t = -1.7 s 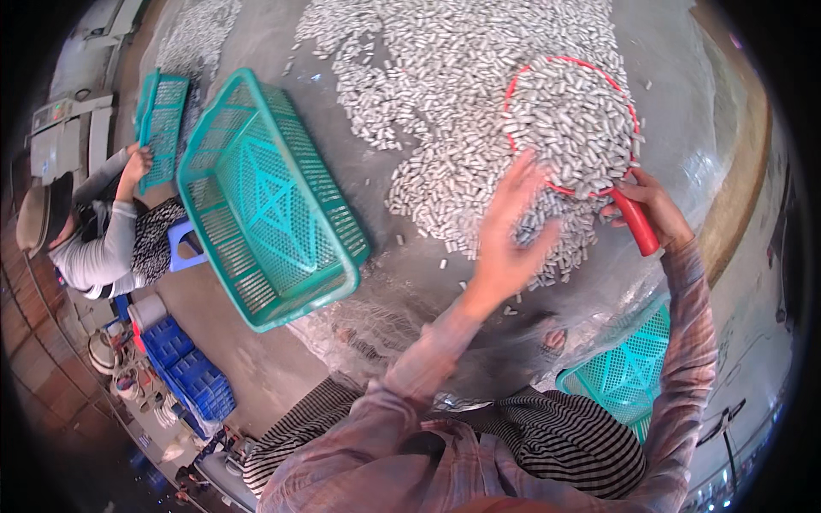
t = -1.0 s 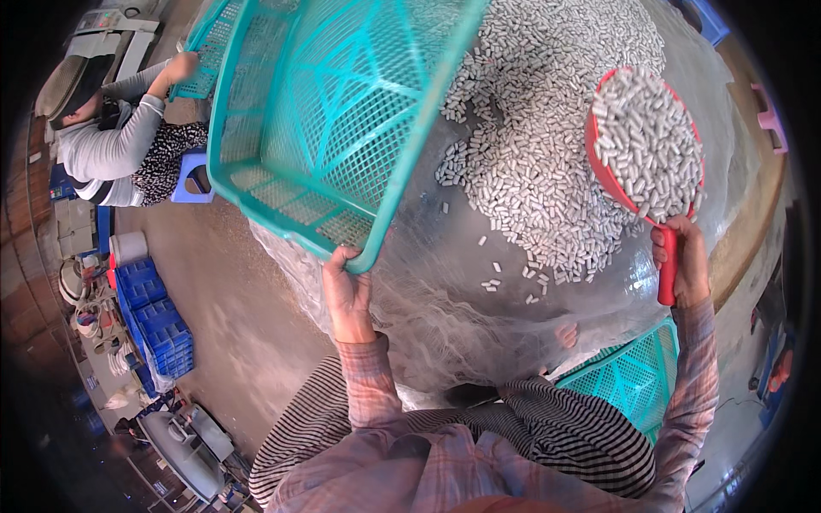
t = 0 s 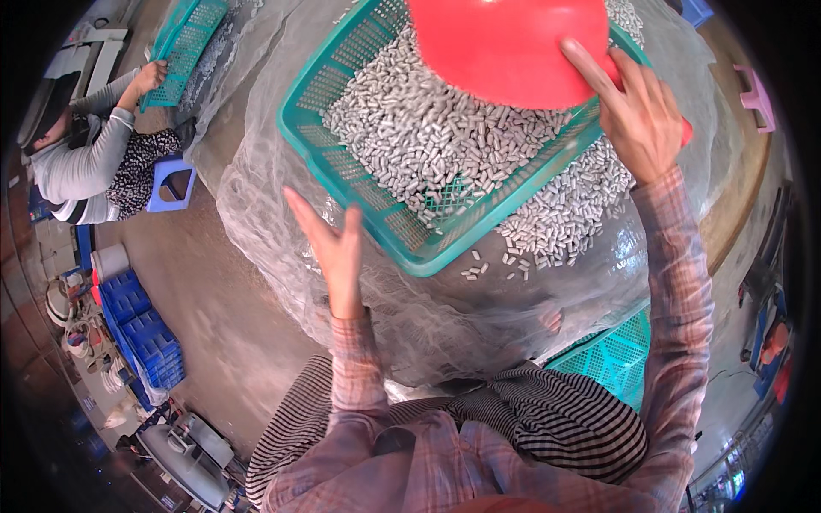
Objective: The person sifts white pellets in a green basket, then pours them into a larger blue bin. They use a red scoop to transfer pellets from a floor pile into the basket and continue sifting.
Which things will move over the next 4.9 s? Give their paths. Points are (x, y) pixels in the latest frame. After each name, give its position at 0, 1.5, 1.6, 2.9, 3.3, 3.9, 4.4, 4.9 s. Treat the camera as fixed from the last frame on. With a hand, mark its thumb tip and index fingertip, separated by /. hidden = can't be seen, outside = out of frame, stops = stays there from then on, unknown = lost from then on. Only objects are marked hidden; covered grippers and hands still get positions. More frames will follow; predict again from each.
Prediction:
green plastic basket: (455, 122) (387, 88) (388, 84) (348, 86) stops
red plastic scoop: (513, 49) (284, 31) (300, 55) (600, 37) (580, 85) (583, 71) (598, 66) (598, 66)
left hand: (357, 208)/(293, 186) (306, 122)/(356, 105) (338, 141)/(385, 129) (488, 177)/(449, 153) (493, 111)/(456, 107) (518, 92)/(519, 72) (530, 152)/(520, 129) (535, 86)/(537, 73)
right hand: (617, 87)/(576, 43) outside outside (612, 74)/(629, 24) (593, 150)/(613, 94) (614, 126)/(611, 117) (567, 176)/(579, 155) (583, 103)/(574, 90)

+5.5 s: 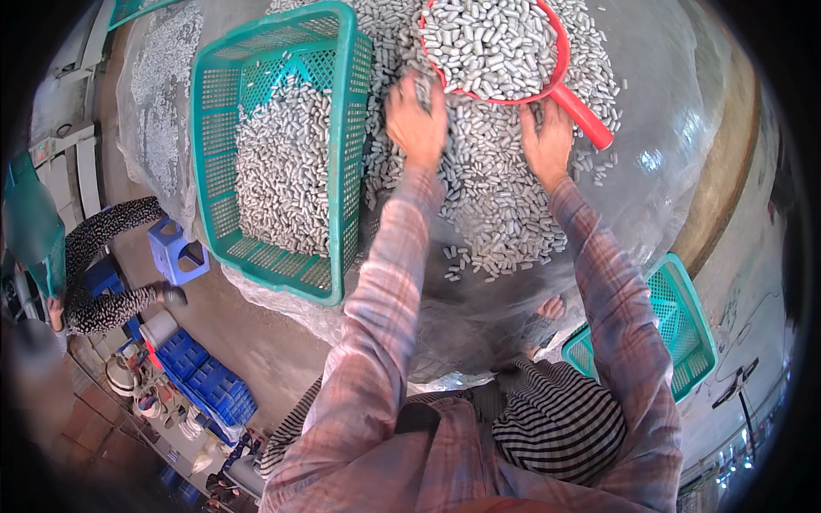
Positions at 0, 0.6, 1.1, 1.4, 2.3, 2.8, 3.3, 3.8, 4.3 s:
green plastic basket: (281, 151) (281, 151) (281, 151) (281, 151) (281, 151) (281, 151) (281, 151) (265, 166) (198, 136)
red plastic scoop: (494, 49) (494, 49) (488, 37) (489, 38) (538, 70) (684, 65) (696, 89) stops
left hand: (438, 86)/(415, 71) (444, 64)/(453, 50) (547, 41)/outside (472, 130)/(465, 89) (478, 106)/(482, 86) (521, 216)/(538, 197) (256, 278)/(231, 273) (279, 249)/(279, 250) (196, 180)/(207, 173)
right hand: (520, 108)/(535, 91) (508, 60)/(494, 53) (530, 94)/(533, 104) (522, 129)/(521, 127) (539, 155)/(542, 156) (661, 108)/(663, 117) (574, 172)/(566, 154) (345, 172)/(356, 157) (293, 217)/(290, 189)

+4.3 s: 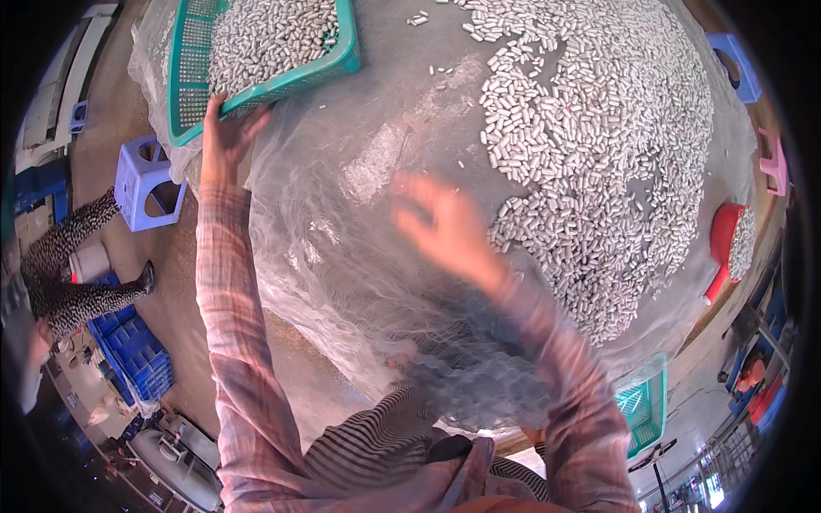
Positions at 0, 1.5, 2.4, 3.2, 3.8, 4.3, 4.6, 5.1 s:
green plastic basket: (263, 45) outside outside (166, 119) (170, 282) (328, 183) (495, 246) (502, 250)
translucent mesh sheet: (507, 218) (650, 216) (515, 197) (356, 216) stops
left hand: (228, 101)/(239, 101) outside (215, 243)/(208, 209) (221, 129)/(223, 127) (227, 261)/(227, 254) (198, 319)/(190, 280) (306, 288)/(319, 239) (454, 214)/(462, 172)
right hand: (389, 216)/(390, 176) (717, 338)/(740, 313) (541, 327)/(545, 292) (509, 290)/(510, 269) (369, 54)/(395, 49) (559, 311)/(576, 286) (534, 399)/(535, 390) (615, 347)/(629, 338)

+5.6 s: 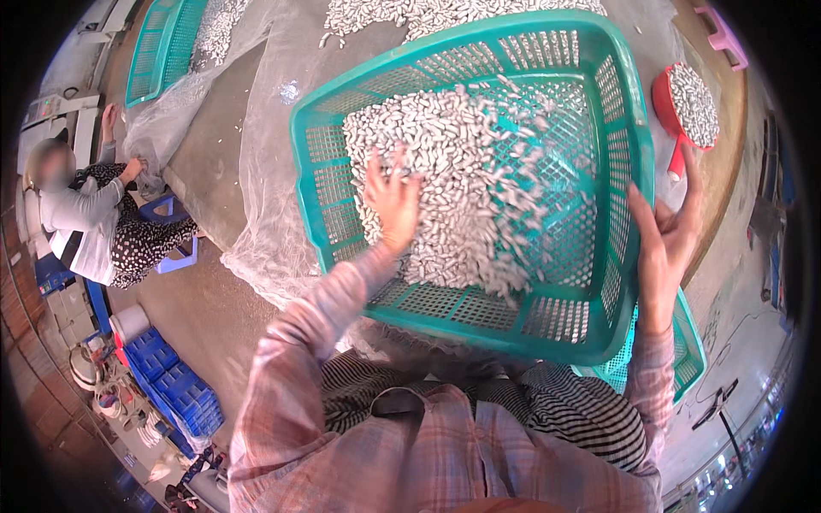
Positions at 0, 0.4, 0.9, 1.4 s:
green plastic basket: (475, 190) (496, 177) (497, 177) (481, 196)
left hand: (420, 181)/(399, 147) (437, 218)/(429, 180) (536, 272)/(552, 241) (552, 265)/(573, 231)

